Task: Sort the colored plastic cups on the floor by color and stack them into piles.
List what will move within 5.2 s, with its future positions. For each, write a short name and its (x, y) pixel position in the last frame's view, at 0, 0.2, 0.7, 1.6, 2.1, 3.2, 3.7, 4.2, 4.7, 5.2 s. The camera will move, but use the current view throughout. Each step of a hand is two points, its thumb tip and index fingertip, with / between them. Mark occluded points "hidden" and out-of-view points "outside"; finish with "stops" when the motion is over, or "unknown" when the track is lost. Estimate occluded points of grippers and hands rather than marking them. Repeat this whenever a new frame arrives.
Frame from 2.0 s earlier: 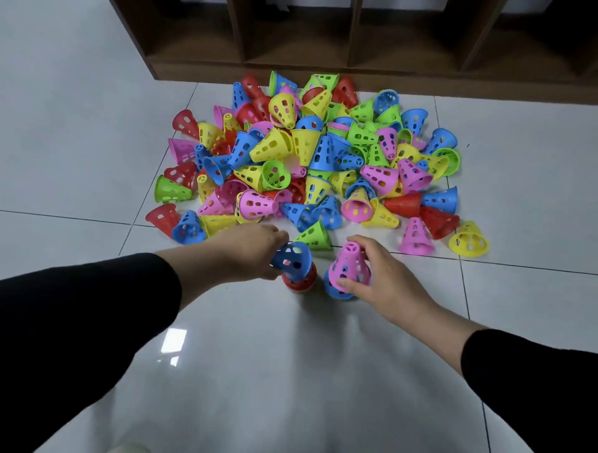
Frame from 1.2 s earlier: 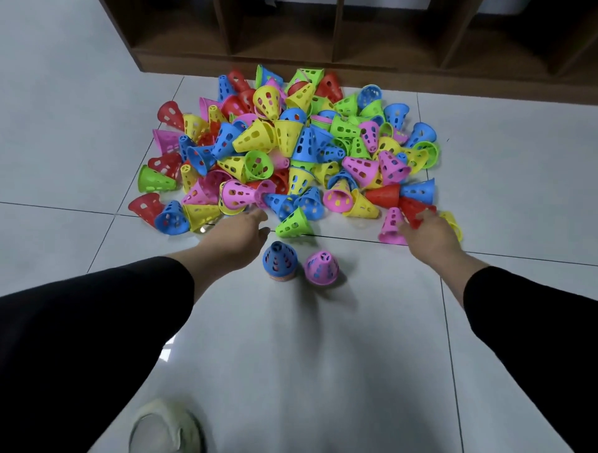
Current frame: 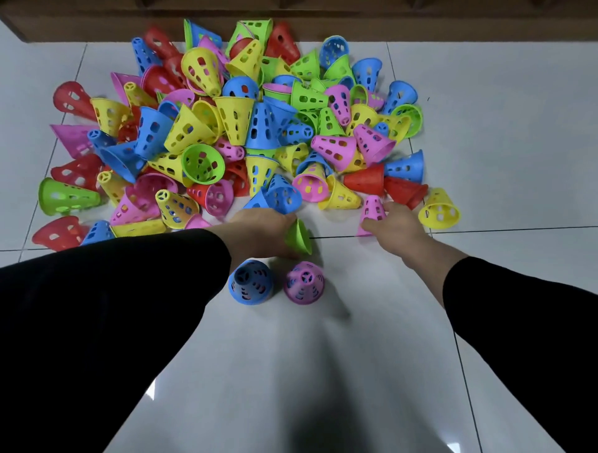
green perforated cup: (297, 237) (299, 236) (216, 243) (254, 280) (254, 280) hidden hidden hidden hidden hidden
pink perforated cup: (372, 215) (372, 201) (313, 249) (294, 291) (294, 291) (294, 291) hidden hidden hidden hidden
pink perforated cup: (197, 223) (199, 239) (204, 294) (221, 286) (217, 280) (241, 279) (253, 280) stops
blue perforated cup: (259, 202) (259, 202) (259, 202) (259, 202) (257, 218) (299, 271) (304, 284) stops
blue perforated cup: (283, 195) (283, 195) (283, 195) (283, 195) (283, 195) (283, 195) (283, 195) (285, 189) (282, 220) (235, 185)
yellow perforated cup: (340, 195) (340, 195) (340, 195) (340, 195) (340, 195) (340, 195) (340, 195) (332, 197) (331, 210) (336, 202)
left hand: (308, 251)/(288, 229) (304, 246)/(288, 223) (214, 268)/(205, 229) (230, 291)/(202, 276) (226, 291)/(207, 260) (251, 299)/(236, 263) (250, 276)/(242, 250) (277, 194)/(277, 173) (287, 202)/(276, 181) (249, 176)/(227, 146)
right hand: (364, 222)/(373, 218) (367, 206)/(377, 207) (304, 269)/(316, 215) (278, 232)/(266, 199) (279, 212)/(257, 203) (288, 294)/(295, 256) (307, 263)/(309, 240) (332, 211)/(331, 175) (330, 223)/(333, 192) (329, 218)/(334, 162)

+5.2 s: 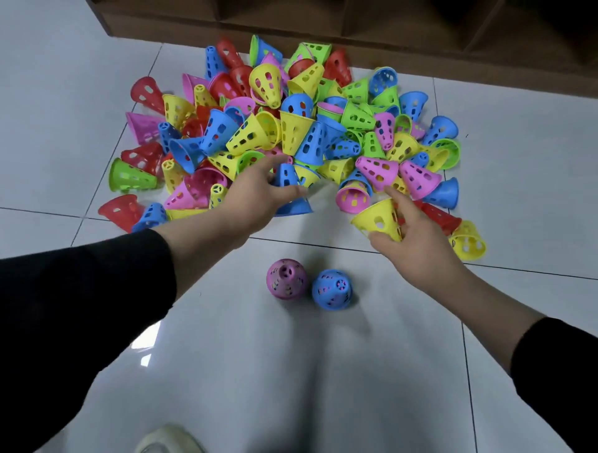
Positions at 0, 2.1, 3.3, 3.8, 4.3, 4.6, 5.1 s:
blue perforated cup: (291, 191) hidden (303, 293) hidden hidden hidden hidden
yellow perforated cup: (378, 219) hidden (351, 306) hidden hidden hidden hidden
red perforated cup: (441, 219) (451, 225) (325, 166) (294, 275) (287, 279) stops
yellow perforated cup: (467, 241) (463, 235) (386, 226) (338, 293) (330, 293) stops
red plastic cup: (405, 212) (405, 212) (405, 212) (405, 212) (405, 212) (335, 231) (331, 223)
pink perforated cup: (420, 179) (420, 179) (420, 179) (420, 179) (420, 179) (409, 220) (400, 228)
left hand: (307, 185)/(288, 156) (451, 223)/(435, 208) (351, 164)/(329, 149) (303, 298)/(301, 259) (302, 230)/(298, 209) (326, 247)/(336, 213) (323, 235)/(320, 211)
right hand: (371, 233)/(383, 184) (466, 227)/(468, 236) (384, 251)/(390, 210) (332, 316)/(348, 283) (371, 260)/(385, 247) (423, 244)/(411, 204) (420, 237)/(408, 216)

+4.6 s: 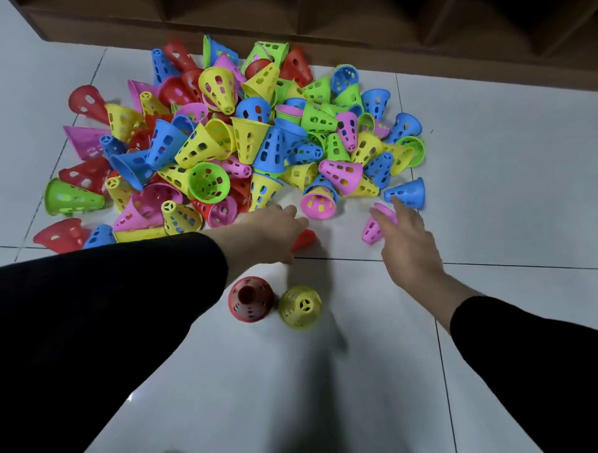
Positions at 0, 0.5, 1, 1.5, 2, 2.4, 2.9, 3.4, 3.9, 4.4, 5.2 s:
red plastic cup: (304, 240) (299, 231) (227, 247) (254, 297) (253, 298) (253, 298) (253, 298) (253, 298) (253, 298) hidden hidden
pink perforated cup: (378, 223) (370, 231) (323, 283) (301, 306) (302, 306) (302, 306) (302, 306) (302, 306) (302, 306) hidden hidden
yellow cup with blue cup nested inside: (181, 218) (181, 218) (181, 218) (181, 218) (181, 218) (185, 215) (197, 221) (200, 236) (205, 258) (257, 294) (253, 299)
green perforated cup: (208, 182) (208, 182) (208, 182) (208, 182) (208, 182) (209, 182) (211, 184) (248, 187) (316, 269) (297, 312) (300, 307)
yellow perforated cup: (139, 235) (139, 235) (139, 235) (139, 235) (139, 235) (139, 235) (139, 235) (139, 235) (139, 235) (139, 235) (163, 244)
red cup with pink cup nested inside: (217, 212) (217, 212) (217, 212) (217, 212) (217, 212) (217, 212) (217, 212) (217, 212) (217, 212) (217, 212) (205, 232)
left hand: (293, 259)/(302, 221) (290, 246)/(285, 221) (258, 271)/(235, 235) (257, 316)/(246, 274) (174, 272)/(159, 244) (189, 226)/(162, 195) (198, 235)/(179, 218) (208, 243)/(183, 230) (212, 287)/(193, 255) (262, 319)/(241, 266) (149, 269)/(141, 245)
right hand: (393, 248)/(377, 208) (390, 239)/(377, 219) (304, 311)/(316, 266) (283, 333)/(301, 285) (240, 248)/(246, 230) (211, 212)/(219, 185) (212, 190)/(224, 187) (223, 178)/(250, 180) (293, 298)/(310, 242) (273, 313)/(292, 282) (173, 220)/(210, 228)

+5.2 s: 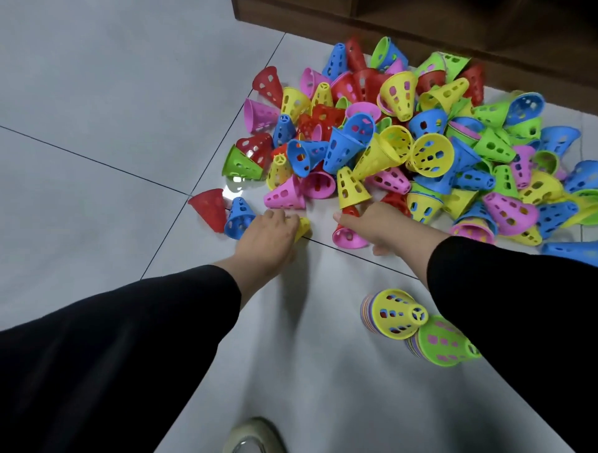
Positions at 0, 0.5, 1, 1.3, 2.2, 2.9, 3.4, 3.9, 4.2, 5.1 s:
yellow perforated cup: (301, 228) (304, 225) (404, 271) (408, 316) (403, 318) (403, 318) (403, 318) (403, 318) hidden hidden
red cup with pink cup nested inside: (349, 231) (369, 221) (516, 301) (454, 351) (449, 336) (449, 336) (449, 336) (449, 336) hidden hidden
blue perforated cup: (239, 219) (239, 219) (239, 219) (239, 219) (239, 219) (267, 222) (291, 219) (424, 274) (416, 316) (403, 318)
yellow perforated cup: (351, 188) (351, 188) (351, 188) (351, 188) (351, 188) (305, 232) (357, 192) (496, 314) (462, 341) (450, 344)
left hand: (292, 249)/(290, 225) (308, 246)/(299, 210) (435, 303)/(412, 261) (426, 349)/(422, 303) (321, 250)/(310, 234) (266, 207)/(254, 207) (307, 224)/(279, 200) (474, 312)/(452, 262) (452, 357)/(446, 295) (213, 206)/(183, 185)
right hand: (334, 212)/(362, 229) (356, 220)/(368, 223) (508, 334)/(524, 286) (451, 377)/(472, 339) (449, 278)/(448, 264) (299, 215)/(305, 210) (343, 191)/(365, 160) (490, 336)/(521, 288) (464, 368)/(480, 319) (297, 212)/(305, 197)

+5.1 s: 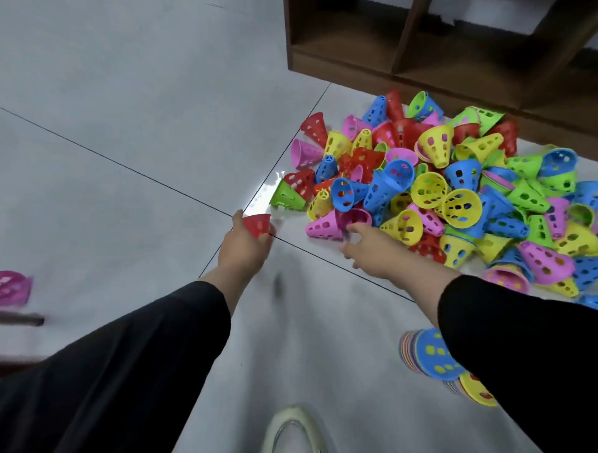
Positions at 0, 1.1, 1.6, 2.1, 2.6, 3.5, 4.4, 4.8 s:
red perforated cup: (257, 225) (358, 250) (468, 286) (452, 354) (445, 355) (446, 353) (446, 353) hidden
pink perforated cup: (325, 226) (416, 250) (563, 359) (492, 377) (484, 377) (487, 381) stops
red perforated cup: (428, 248) (428, 248) (428, 248) (428, 248) (428, 248) (430, 249) (450, 278) (450, 357)
yellow cup with pink cup nested inside: (505, 278) (505, 278) (505, 278) (505, 278) (505, 278) (501, 280) (577, 330) (515, 390)
left hand: (264, 232)/(238, 210) (382, 242)/(358, 235) (502, 322)/(470, 263) (459, 375)/(465, 332) (464, 370)/(460, 332) (440, 245)/(422, 233) (472, 301)/(451, 258) (451, 385)/(466, 338)
right hand: (339, 243)/(345, 230) (432, 232)/(427, 241) (553, 350)/(586, 294) (507, 414)/(490, 316) (489, 384)/(487, 325) (513, 256)/(518, 278) (553, 336)/(556, 325) (500, 406)/(523, 373)

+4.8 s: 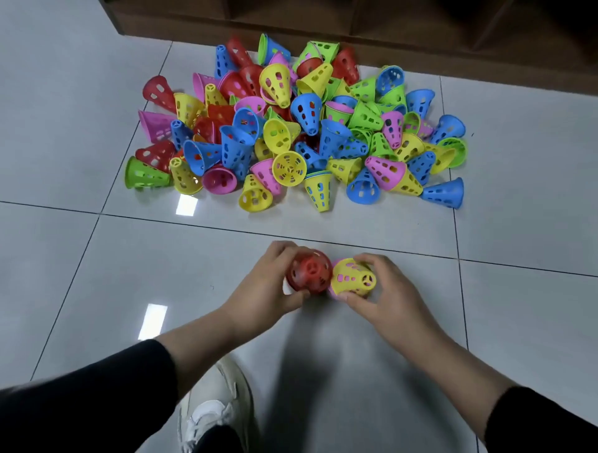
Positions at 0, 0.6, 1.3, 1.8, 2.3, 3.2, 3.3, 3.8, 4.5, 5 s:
yellow perforated cup: (255, 194) (255, 194) (261, 190) (247, 200) (313, 265) (314, 254) stops
nested yellow, blue and green cups: (319, 191) (319, 191) (317, 188) (363, 192) (367, 275) (352, 265) stops
yellow perforated cup: (289, 168) (289, 168) (289, 168) (289, 168) (289, 168) (289, 168) (289, 168) (299, 180) (295, 200) (297, 208)
blue perforated cup: (363, 188) (363, 188) (363, 188) (363, 188) (363, 188) (363, 188) (363, 188) (360, 186) (365, 203) (380, 238)
left hand: (306, 294)/(310, 251) (260, 209)/(246, 191) (270, 182)/(255, 191) (266, 205)/(259, 206) (324, 285)/(322, 248) (322, 277)/(306, 229) (311, 268)/(295, 227) (303, 183)/(295, 169) (306, 206)/(282, 178) (306, 225)/(294, 182)
right hand: (341, 295)/(352, 262) (337, 210)/(350, 188) (313, 198)/(322, 174) (359, 200)/(363, 158) (374, 285)/(356, 248) (338, 277)/(355, 234) (349, 252)/(363, 218) (356, 193)/(369, 174) (355, 204)/(365, 195) (366, 250)/(386, 215)

